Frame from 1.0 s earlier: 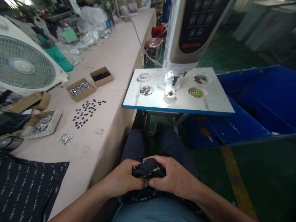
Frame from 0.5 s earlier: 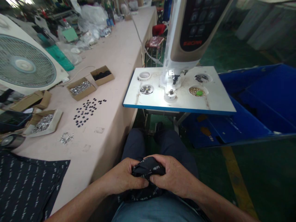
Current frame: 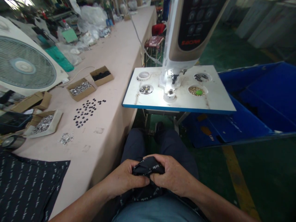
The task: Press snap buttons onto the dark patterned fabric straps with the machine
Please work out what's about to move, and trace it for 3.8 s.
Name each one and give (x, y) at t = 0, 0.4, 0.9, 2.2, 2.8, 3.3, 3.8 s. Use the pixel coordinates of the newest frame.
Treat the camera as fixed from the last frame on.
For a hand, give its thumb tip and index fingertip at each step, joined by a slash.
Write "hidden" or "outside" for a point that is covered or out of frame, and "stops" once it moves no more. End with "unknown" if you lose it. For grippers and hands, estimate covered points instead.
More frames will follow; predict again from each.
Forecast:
left hand: (150, 181)/(145, 181) (150, 178)/(142, 181) (150, 180)/(143, 181) (150, 187)/(144, 185) (146, 181)/(141, 182) (147, 180)/(142, 181) (144, 183)/(140, 183)
right hand: (154, 177)/(142, 164) (154, 175)/(143, 161) (154, 179)/(143, 162) (153, 186)/(141, 164) (152, 180)/(140, 166) (152, 179)/(139, 166) (152, 181)/(144, 173)

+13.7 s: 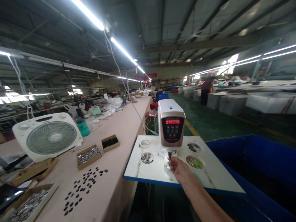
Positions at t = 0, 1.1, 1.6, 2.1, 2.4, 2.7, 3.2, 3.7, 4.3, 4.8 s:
dark patterned fabric piece: hidden (170, 211) (174, 207) (178, 204) (175, 207) (173, 203) (169, 196) (171, 193) stops
right hand: (170, 157)/(172, 157) (170, 200)/(166, 183) unknown

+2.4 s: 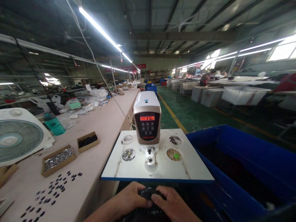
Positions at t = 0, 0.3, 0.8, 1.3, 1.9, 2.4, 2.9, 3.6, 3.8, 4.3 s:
dark patterned fabric piece: (148, 205) (147, 200) (145, 192) (148, 188) (148, 188) (149, 188) (149, 189) (149, 191) (150, 191) (148, 177)
left hand: (152, 206)/(150, 205) (153, 190)/(154, 189) (151, 171)/(152, 172) (150, 159)/(150, 160) (150, 157)/(149, 160) (146, 156)/(144, 159) stops
right hand: (152, 193)/(157, 204) (151, 181)/(153, 188) (151, 164)/(151, 166) (151, 153)/(152, 155) (151, 153)/(151, 155) (153, 154)/(153, 153) (153, 153)/(154, 153) stops

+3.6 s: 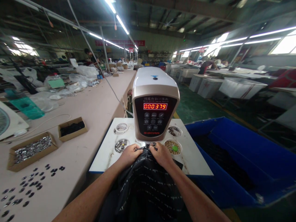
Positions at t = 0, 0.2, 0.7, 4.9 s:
dark patterned fabric piece: (145, 186) (145, 186) (144, 171) hidden

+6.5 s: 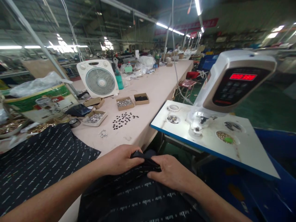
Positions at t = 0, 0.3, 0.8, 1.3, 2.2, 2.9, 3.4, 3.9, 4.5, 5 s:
dark patterned fabric piece: (139, 191) (149, 188) (149, 190) (151, 200) (147, 192) (145, 156) (146, 158) (146, 160) (157, 205) (155, 217)
small black snap button: hidden hidden hidden hidden hidden hidden hidden (127, 120) (157, 176) (160, 188)
left hand: (144, 159)/(140, 161) (137, 165)/(135, 166) (144, 170)/(146, 168) (146, 186)/(143, 184) (151, 172)/(151, 174) (149, 167)/(150, 168) unknown
right hand: (150, 172)/(151, 169) (154, 167)/(152, 168) (162, 167)/(158, 167) (155, 175)/(157, 177) (152, 162)/(154, 168) (149, 153)/(148, 150) (127, 123)/(126, 123) (127, 122)/(126, 123) (160, 180)/(159, 172) (163, 191)/(160, 178)

